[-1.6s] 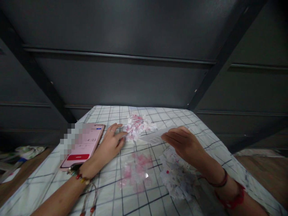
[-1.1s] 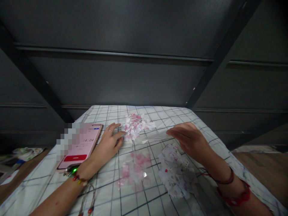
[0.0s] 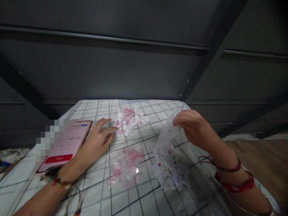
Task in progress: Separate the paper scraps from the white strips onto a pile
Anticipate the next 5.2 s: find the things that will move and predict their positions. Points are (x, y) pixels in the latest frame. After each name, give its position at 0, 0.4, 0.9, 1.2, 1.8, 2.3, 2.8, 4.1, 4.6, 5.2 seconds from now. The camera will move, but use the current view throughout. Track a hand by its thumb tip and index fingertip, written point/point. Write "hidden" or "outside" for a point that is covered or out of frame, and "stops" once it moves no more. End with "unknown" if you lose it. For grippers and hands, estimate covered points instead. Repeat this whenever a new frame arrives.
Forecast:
translucent white plastic strip: (170, 127) (153, 126) (151, 127) (155, 127) (158, 126) (173, 125) (156, 123) (178, 126) (159, 123) (155, 134)
right hand: (186, 124)/(173, 128) (167, 126)/(155, 127) (165, 127)/(151, 128) (170, 127)/(156, 128) (175, 126)/(162, 128) (185, 124)/(172, 124) (171, 124)/(158, 126) (188, 123)/(176, 124) (174, 125)/(160, 124) (171, 131)/(156, 133)

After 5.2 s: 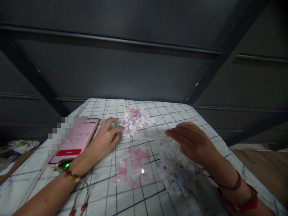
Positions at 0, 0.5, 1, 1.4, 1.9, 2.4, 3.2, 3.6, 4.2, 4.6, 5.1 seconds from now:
translucent white plastic strip: (163, 136) (175, 133) (169, 136) (169, 138) (170, 140) (172, 140) (161, 134) (162, 134) (167, 137) stops
left hand: (120, 132)/(123, 129) (120, 132)/(124, 129) (121, 132)/(124, 129) (127, 138)/(132, 135) (125, 136)/(131, 135) (124, 136)/(130, 134) (126, 138)/(131, 135) (131, 144)/(138, 140) (133, 144)/(140, 139) (133, 144)/(138, 140) (133, 144)/(137, 141)
right hand: (179, 134)/(164, 135) (193, 132)/(175, 133) (187, 134)/(170, 137) (186, 136)/(171, 140) (185, 139)/(171, 143) (188, 139)/(175, 144) (178, 135)/(164, 138) (176, 135)/(164, 138) (175, 141)/(164, 145) (173, 144)/(164, 146) (168, 148)/(163, 150)

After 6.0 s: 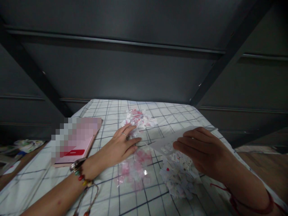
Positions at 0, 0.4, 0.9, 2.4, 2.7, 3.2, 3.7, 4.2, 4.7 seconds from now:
translucent white plastic strip: (177, 139) (173, 139) (172, 139) (170, 128) (161, 137) (161, 129) (160, 128) (161, 131) (161, 127)
left hand: (136, 147)/(141, 141) (139, 153)/(145, 147) (139, 151)/(145, 147) (126, 131)/(129, 129) (121, 129)/(124, 127) (121, 131)/(125, 127) stops
right hand: (187, 144)/(175, 149) (186, 141)/(174, 146) (190, 139)/(174, 145) (188, 131)/(172, 129) (180, 136)/(163, 137) (181, 133)/(163, 131) (178, 132)/(163, 131) (179, 133)/(164, 133) (180, 132)/(164, 130)

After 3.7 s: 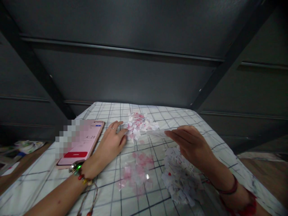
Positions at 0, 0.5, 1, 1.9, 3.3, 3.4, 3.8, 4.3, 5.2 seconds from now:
translucent white plastic strip: (162, 133) (163, 136) (164, 132) (163, 136) (160, 138) (157, 139) (161, 138) (160, 137) (171, 135)
left hand: (125, 135)/(127, 131) (124, 135)/(128, 131) (125, 135)/(128, 132) (125, 135)/(128, 132) (126, 135)/(129, 133) (127, 136)/(130, 133) (129, 139)/(132, 140) (131, 141)/(132, 141) (129, 140)/(134, 138)
right hand: (180, 136)/(165, 135) (181, 138)/(166, 137) (182, 137)/(166, 134) (181, 140)/(164, 140) (176, 141)/(162, 143) (173, 142)/(160, 143) (175, 142)/(163, 144) (176, 139)/(162, 139) (186, 138)/(172, 137)

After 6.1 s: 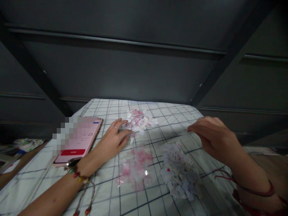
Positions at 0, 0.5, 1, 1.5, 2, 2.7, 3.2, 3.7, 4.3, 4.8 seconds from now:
translucent white plastic strip: (185, 131) (157, 133) (170, 132) (173, 133) (177, 133) (181, 133) (180, 131) (168, 132) (166, 133) (167, 130)
right hand: (201, 131)/(186, 132) (162, 144)/(153, 144) (183, 138)/(170, 142) (187, 137)/(172, 139) (193, 136)/(177, 137) (196, 136)/(181, 136) (198, 132)/(184, 132) (185, 136)/(169, 136) (184, 137)/(167, 137) (184, 134)/(170, 133)

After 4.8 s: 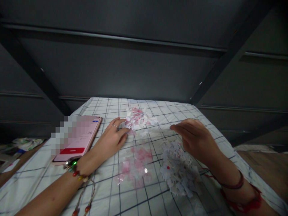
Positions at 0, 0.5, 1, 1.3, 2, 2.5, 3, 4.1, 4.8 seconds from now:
translucent white plastic strip: (167, 128) (167, 130) (169, 129) (173, 129) (177, 128) (178, 130) (184, 126) (164, 134) (157, 136)
small clump of white paper scraps: (144, 134) (144, 134) (148, 133) (151, 134) (154, 136) (155, 136) (161, 139) hidden hidden
right hand: (184, 132)/(170, 131) (183, 132)/(169, 131) (188, 131)/(172, 130) (191, 131)/(176, 129) (192, 131)/(177, 130) (195, 132)/(179, 131) (198, 129)/(183, 129) (182, 135)/(165, 135) (173, 136)/(159, 139)

